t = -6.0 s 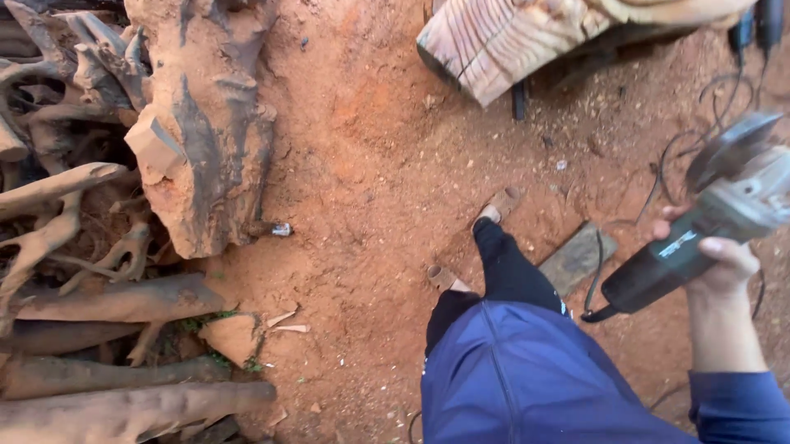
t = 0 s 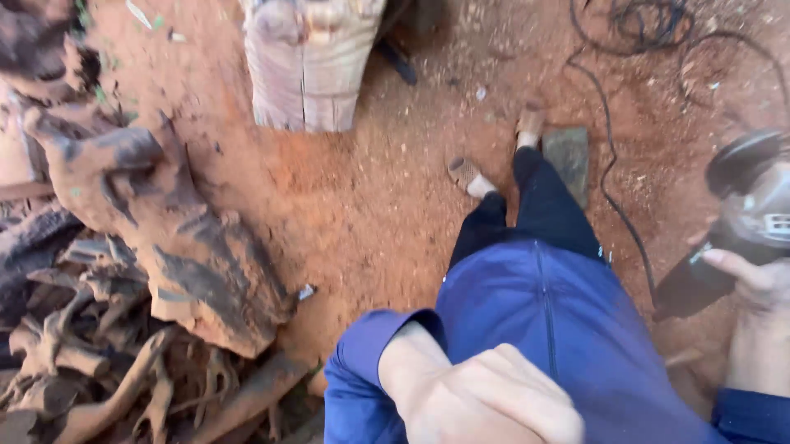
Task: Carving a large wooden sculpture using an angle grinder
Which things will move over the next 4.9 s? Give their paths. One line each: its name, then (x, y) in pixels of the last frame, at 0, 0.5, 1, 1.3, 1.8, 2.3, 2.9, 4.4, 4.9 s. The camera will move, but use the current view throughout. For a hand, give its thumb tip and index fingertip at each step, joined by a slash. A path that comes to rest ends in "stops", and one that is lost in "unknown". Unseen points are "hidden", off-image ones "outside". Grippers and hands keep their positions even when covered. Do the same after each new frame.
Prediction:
teal and silver angle grinder: (738, 234) (755, 213) outside outside outside outside outside outside outside
right hand: (712, 262)/(734, 210) (711, 259)/(737, 200) outside (782, 5)/outside outside outside outside outside outside

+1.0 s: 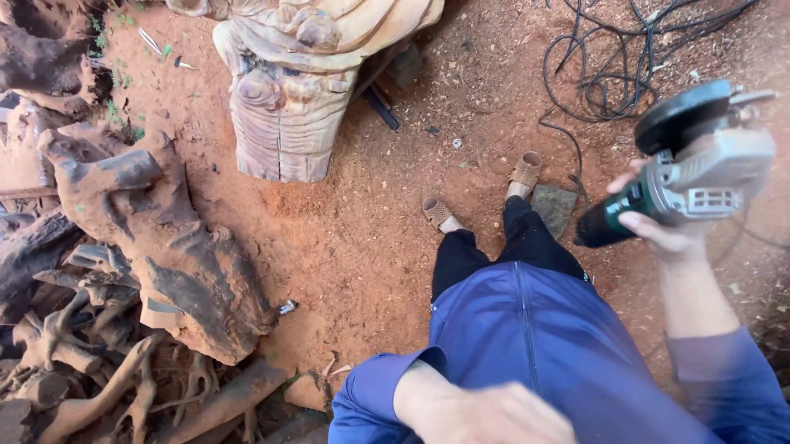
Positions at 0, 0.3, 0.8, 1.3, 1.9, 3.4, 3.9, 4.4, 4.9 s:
teal and silver angle grinder: (673, 179) (606, 112) (499, 87) (475, 47) (447, 61) (436, 37) (446, 23) (455, 17) (461, 11)
left hand: outside (593, 210)/(541, 147) (530, 157)/(506, 138) (461, 220)/(465, 247) (428, 79)/(447, 78) (476, 82)/(459, 75) (481, 73)/(463, 67) (488, 66)/(469, 58) (498, 56)/(477, 50)
right hand: (626, 223)/(680, 141) (581, 164)/(565, 113) (483, 110)/(482, 91) (470, 76)/(464, 53) (434, 72)/(439, 67) (423, 36)/(431, 39) (438, 19)/(443, 19) (451, 16)/(454, 16) (456, 10)/(457, 10)

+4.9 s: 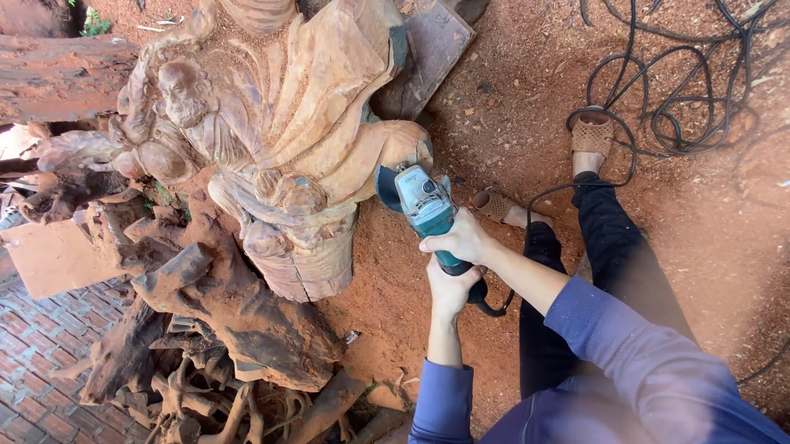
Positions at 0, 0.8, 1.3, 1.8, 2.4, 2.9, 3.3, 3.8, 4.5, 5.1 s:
teal and silver angle grinder: (431, 217) (435, 209) (433, 208) (438, 203) (405, 241) (401, 229) (401, 220) (396, 214) (394, 199) (407, 161)
left hand: (488, 269)/(463, 250) (492, 260)/(465, 246) (491, 257)/(466, 243) (495, 257)/(469, 242) (484, 287)/(462, 262) (473, 276)/(457, 255) (477, 270)/(460, 251) (470, 259)/(455, 247) (475, 244)/(453, 232) (491, 202)/(462, 200)
right hand: (421, 245)/(425, 228) (421, 241)/(423, 217) (420, 238)/(422, 216) (422, 237)/(429, 214) (395, 275)/(413, 246) (388, 258)/(409, 238) (391, 250)/(405, 235) (391, 244)/(406, 236) (381, 229)/(394, 222) (398, 196)/(407, 192)

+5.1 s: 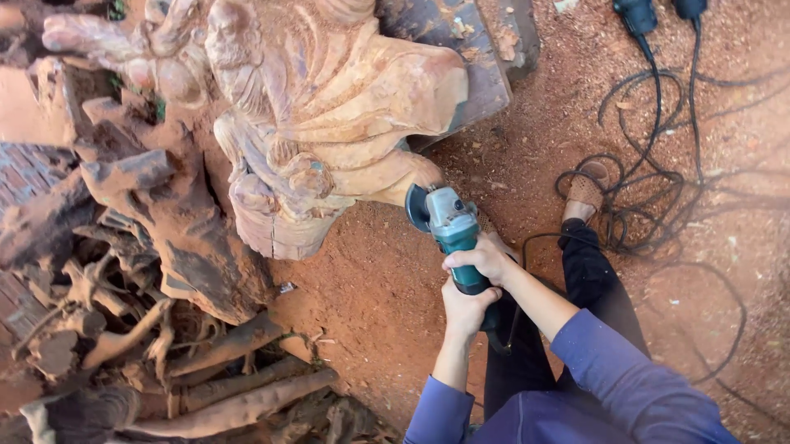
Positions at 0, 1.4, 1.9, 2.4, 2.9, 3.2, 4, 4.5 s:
teal and silver angle grinder: (456, 234) (458, 243) (449, 250) (423, 265) stops
left hand: (502, 291)/(481, 277) (509, 281)/(487, 269) (494, 298)/(477, 280) (466, 300)/(454, 285) stops
right hand: (443, 261)/(448, 258) (449, 283)/(449, 254) (436, 281)/(447, 261) (411, 285)/(430, 264) stops

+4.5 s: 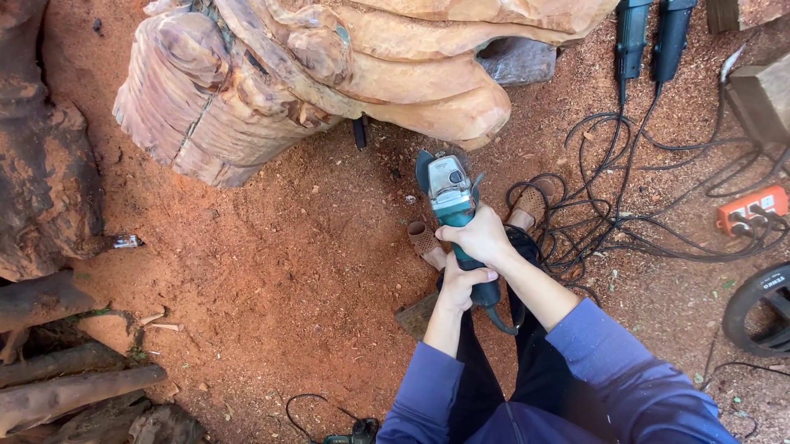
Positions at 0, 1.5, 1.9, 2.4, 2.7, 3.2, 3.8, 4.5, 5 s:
teal and silver angle grinder: (456, 215) (441, 216) (438, 214) (444, 214) (446, 212) (454, 214) (456, 214) stops
left hand: (498, 281)/(487, 259) (480, 281)/(471, 261) (476, 279)/(468, 260) (487, 279)/(477, 256) (489, 278)/(479, 257) (496, 280)/(485, 255) (502, 276)/(490, 253) (507, 276)/(492, 250) (509, 277)/(495, 253)
right hand: (432, 234)/(452, 218) (420, 235)/(443, 220) (416, 236)/(439, 219) (422, 234)/(443, 219) (423, 235)/(444, 221) (429, 238)/(447, 223) (438, 235)/(454, 226) stops

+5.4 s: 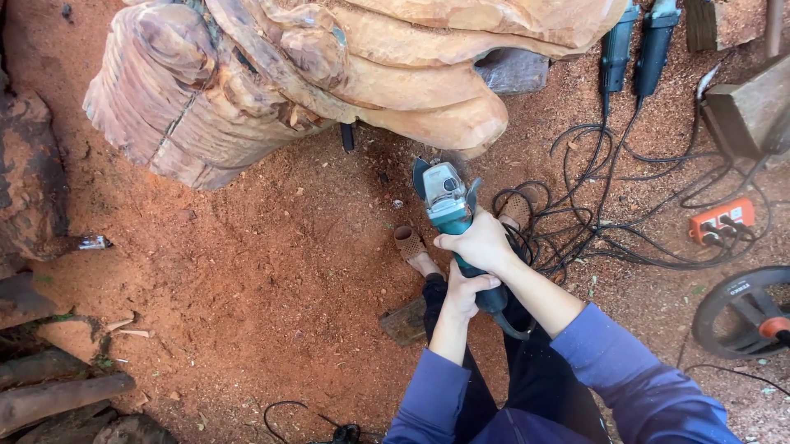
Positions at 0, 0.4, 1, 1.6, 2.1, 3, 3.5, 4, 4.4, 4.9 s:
teal and silver angle grinder: (453, 221) (460, 220) (466, 211) (445, 207) (457, 211) (487, 199) (497, 199) (504, 198) (486, 213) (466, 205)
left hand: (500, 284)/(489, 264) (508, 287)/(495, 264) (514, 276)/(502, 253) (497, 267)/(486, 249) (514, 271)/(500, 249) (533, 253)/(514, 235) (543, 253)/(517, 235) (547, 251)/(521, 228) (549, 272)/(528, 247) (522, 261)/(508, 236)
right hand: (428, 241)/(451, 224) (438, 240)/(456, 225) (442, 234)/(460, 218) (426, 237)/(449, 215) (436, 237)/(452, 219) (473, 234)/(478, 206) (484, 235)/(488, 204) (490, 237)/(496, 208) (474, 247)/(482, 221) (451, 233)/(470, 209)

